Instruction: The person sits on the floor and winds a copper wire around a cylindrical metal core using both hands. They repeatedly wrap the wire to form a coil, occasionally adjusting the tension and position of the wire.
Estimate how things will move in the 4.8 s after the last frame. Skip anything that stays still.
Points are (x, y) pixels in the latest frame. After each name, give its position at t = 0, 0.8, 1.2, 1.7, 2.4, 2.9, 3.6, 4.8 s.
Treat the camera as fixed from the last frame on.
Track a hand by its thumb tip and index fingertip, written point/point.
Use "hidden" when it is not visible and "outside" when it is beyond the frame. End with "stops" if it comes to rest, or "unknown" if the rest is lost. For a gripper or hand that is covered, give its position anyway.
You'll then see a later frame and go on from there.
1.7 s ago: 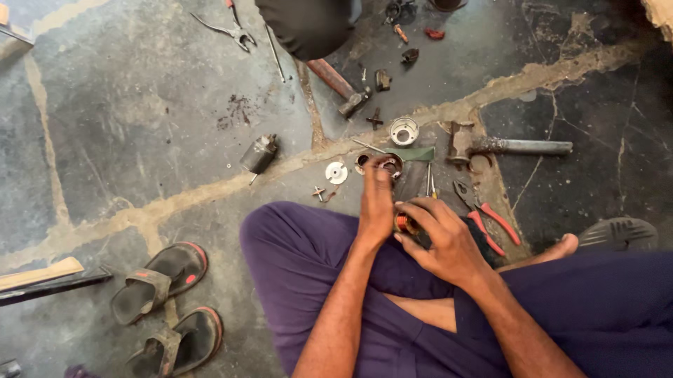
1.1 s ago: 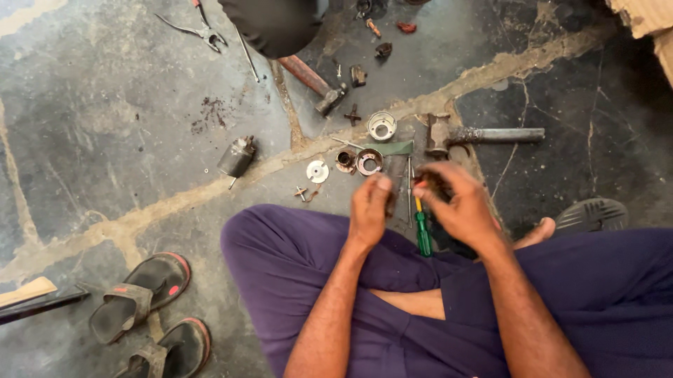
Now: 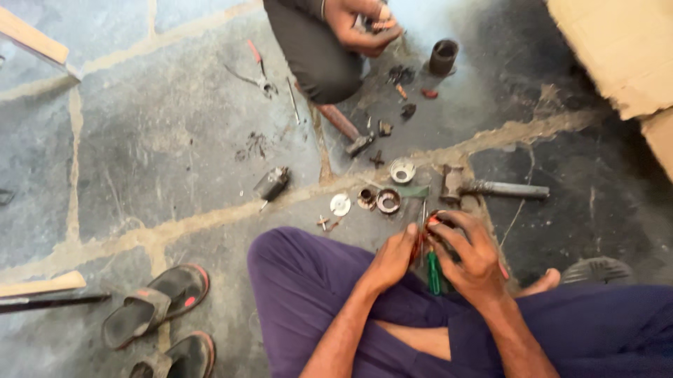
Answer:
bundle of copper wire: (416, 247) (369, 229) (382, 230) (403, 228) (451, 240) (468, 226) (500, 215) hidden
cylindrical spool core with copper winding: (433, 223) (402, 264) (414, 257) (411, 264) (421, 254) (428, 247) (434, 258) (410, 241)
left hand: (414, 227)/(425, 250) (382, 219)/(382, 235) (384, 222)/(388, 220) (416, 240)/(404, 209) (435, 275)/(431, 223) (439, 264)/(431, 238) (447, 281)/(431, 250) (400, 242)/(401, 239)
right hand: (436, 243)/(437, 224) (412, 281)/(405, 255) (413, 274)/(419, 230) (416, 256)/(434, 220) (451, 245)/(460, 231) (470, 230)/(483, 224) (518, 221)/(511, 214) outside/(670, 243)

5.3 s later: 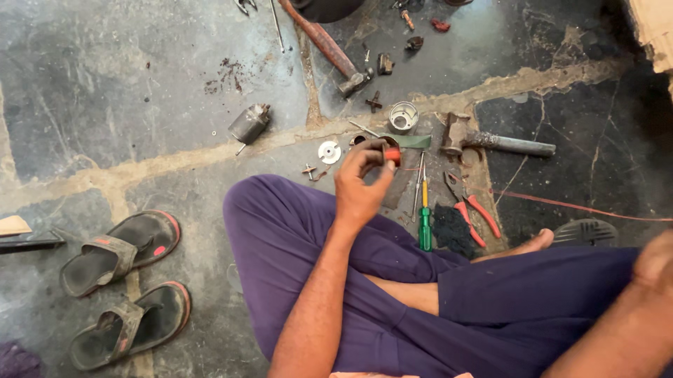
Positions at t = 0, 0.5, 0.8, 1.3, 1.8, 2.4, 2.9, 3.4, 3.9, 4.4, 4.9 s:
bundle of copper wire: hidden hidden (511, 183) (457, 185) (441, 238) (434, 222) (434, 201) (416, 195) (443, 237) (412, 186) (431, 207)
cylindrical spool core with copper winding: (390, 155) (403, 182) (436, 186) hidden hidden hidden hidden hidden hidden hidden hidden
left hand: (388, 164)/(386, 156) (405, 187)/(394, 187) (452, 218)/(429, 162) (437, 182)/(430, 167) (439, 205)/(422, 211) (435, 192)/(416, 196) (428, 177)/(412, 187) (404, 168)/(396, 184) (437, 203)/(423, 213) (405, 162)/(392, 169) (418, 177)/(414, 194)

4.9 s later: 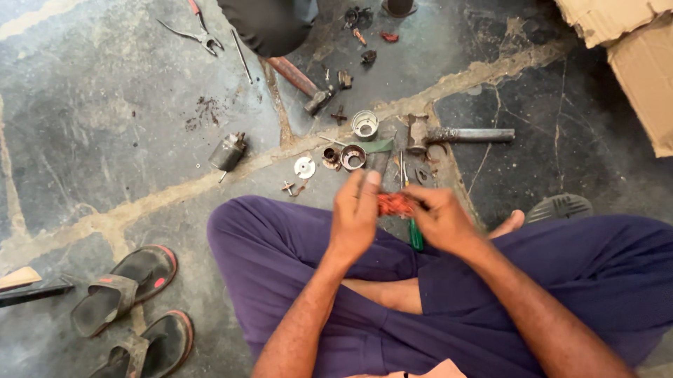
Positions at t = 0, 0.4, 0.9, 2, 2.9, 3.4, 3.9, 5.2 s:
bundle of copper wire: (393, 205) (322, 159) (301, 143) (285, 153) (369, 183) (399, 239) (318, 142) (364, 174)
cylindrical spool core with copper winding: hidden (388, 227) (384, 226) (398, 211) (431, 191) (454, 171) (424, 221) (385, 205)
left hand: (373, 177)/(375, 194) (301, 143)/(328, 153) (293, 136)/(290, 146) (276, 152)/(290, 152) (336, 166)/(355, 166) (395, 220)/(387, 217) (296, 136)/(297, 150) (334, 166)/(337, 173)
right hand: (402, 204)/(396, 199) (379, 241)/(380, 224) (384, 237)/(378, 212) (395, 229)/(400, 193) (415, 188)/(413, 184) (463, 181)/(473, 151) (413, 218)/(418, 192) (400, 242)/(417, 175)

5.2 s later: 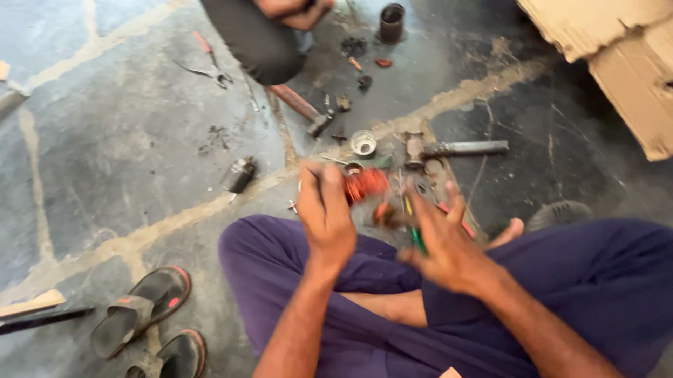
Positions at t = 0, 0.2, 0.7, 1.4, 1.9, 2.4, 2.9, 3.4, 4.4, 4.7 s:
bundle of copper wire: (364, 186) (354, 163) (423, 243) (379, 232) (414, 265) (377, 206) (356, 186) (368, 193) (389, 210) (390, 226)
cylindrical spool core with copper winding: (387, 215) (398, 278) (474, 192) (415, 209) (442, 175) (442, 244) (395, 292) (383, 286) (362, 255) (417, 182)
left hand: (335, 179)/(339, 186) (344, 158)/(333, 158) (417, 231)/(401, 228) (348, 211)/(360, 221) (406, 237)/(395, 237) (378, 194)/(361, 194) (346, 178)/(337, 183) (346, 187)/(343, 192) (362, 193)/(359, 197) (382, 207)/(372, 199)
right hand: (403, 252)/(416, 186) (441, 288)/(401, 212) (506, 180)/(477, 161) (414, 224)/(434, 170) (481, 197)/(473, 145) (494, 218)/(434, 189) (428, 255)/(389, 218) (412, 267)/(386, 226) (404, 239)/(382, 210) (497, 190)/(438, 163)

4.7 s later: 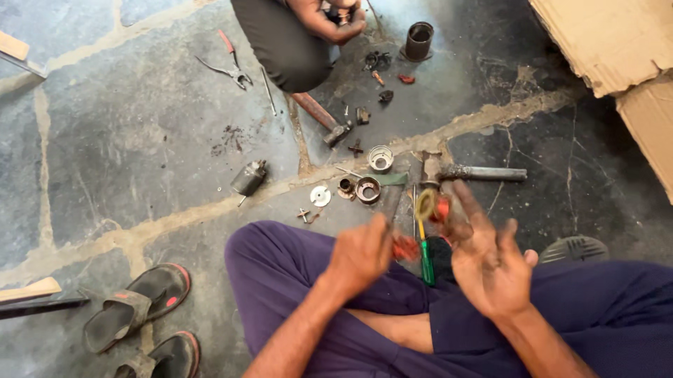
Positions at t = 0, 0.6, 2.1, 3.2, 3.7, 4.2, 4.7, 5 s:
bundle of copper wire: (403, 248) (430, 281) (417, 276) (396, 257) (412, 274) (413, 276) (386, 268) (404, 275)
cylindrical spool core with copper winding: (433, 207) (434, 220) (440, 221) (406, 240) (410, 231) (430, 227) (411, 250) (426, 252)
left hand: (396, 228)/(387, 220) (420, 250)/(412, 246) (404, 246)/(395, 243) (380, 227)/(379, 232) (393, 237)/(389, 240) (398, 241)/(390, 243) (373, 234)/(373, 244) (388, 247)/(384, 249)
right hand: (515, 223)/(454, 191) (499, 225)/(461, 184) (499, 237)/(479, 187) (444, 257)/(447, 204) (470, 256)/(453, 199) (488, 242)/(468, 188) (459, 266)/(450, 207) (481, 265)/(459, 202)

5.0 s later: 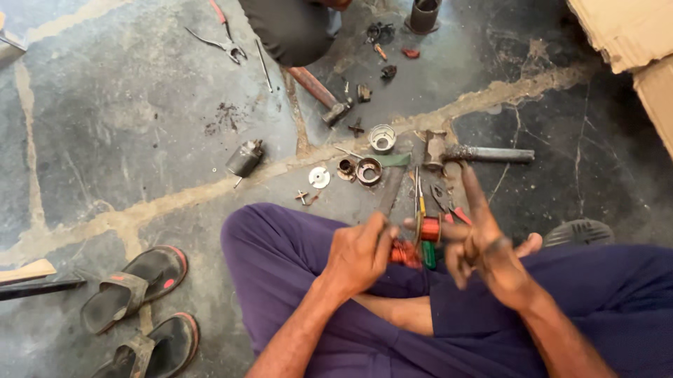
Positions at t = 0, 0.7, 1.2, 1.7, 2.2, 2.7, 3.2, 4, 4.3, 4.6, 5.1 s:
bundle of copper wire: (404, 253) (379, 220) (392, 230) (404, 235) (389, 203) (383, 195) (385, 203) (387, 179) (389, 180) (410, 194) (391, 192)
cylindrical spool core with copper winding: (428, 229) (395, 244) (397, 259) (433, 229) (418, 228) (414, 230) (419, 223) (415, 225) (425, 224) (434, 217) (417, 227)
left hand: (387, 224)/(383, 226) (357, 199)/(360, 213) (378, 204)/(369, 213) (402, 218)/(401, 210) (391, 216)/(392, 186) (383, 201)/(386, 180) (384, 215)/(386, 182) (391, 186)/(387, 165) (394, 189)/(388, 164) (410, 207)/(408, 176) (412, 194)/(388, 175)
right hand: (488, 243)/(463, 175) (457, 246)/(430, 186) (457, 275)/(424, 201) (436, 246)/(459, 175) (420, 251)/(440, 177) (421, 248)/(429, 185) (408, 247)/(436, 203) (404, 240)/(415, 206) (413, 240)/(425, 206) (415, 224)/(437, 197) (409, 236)/(426, 218)

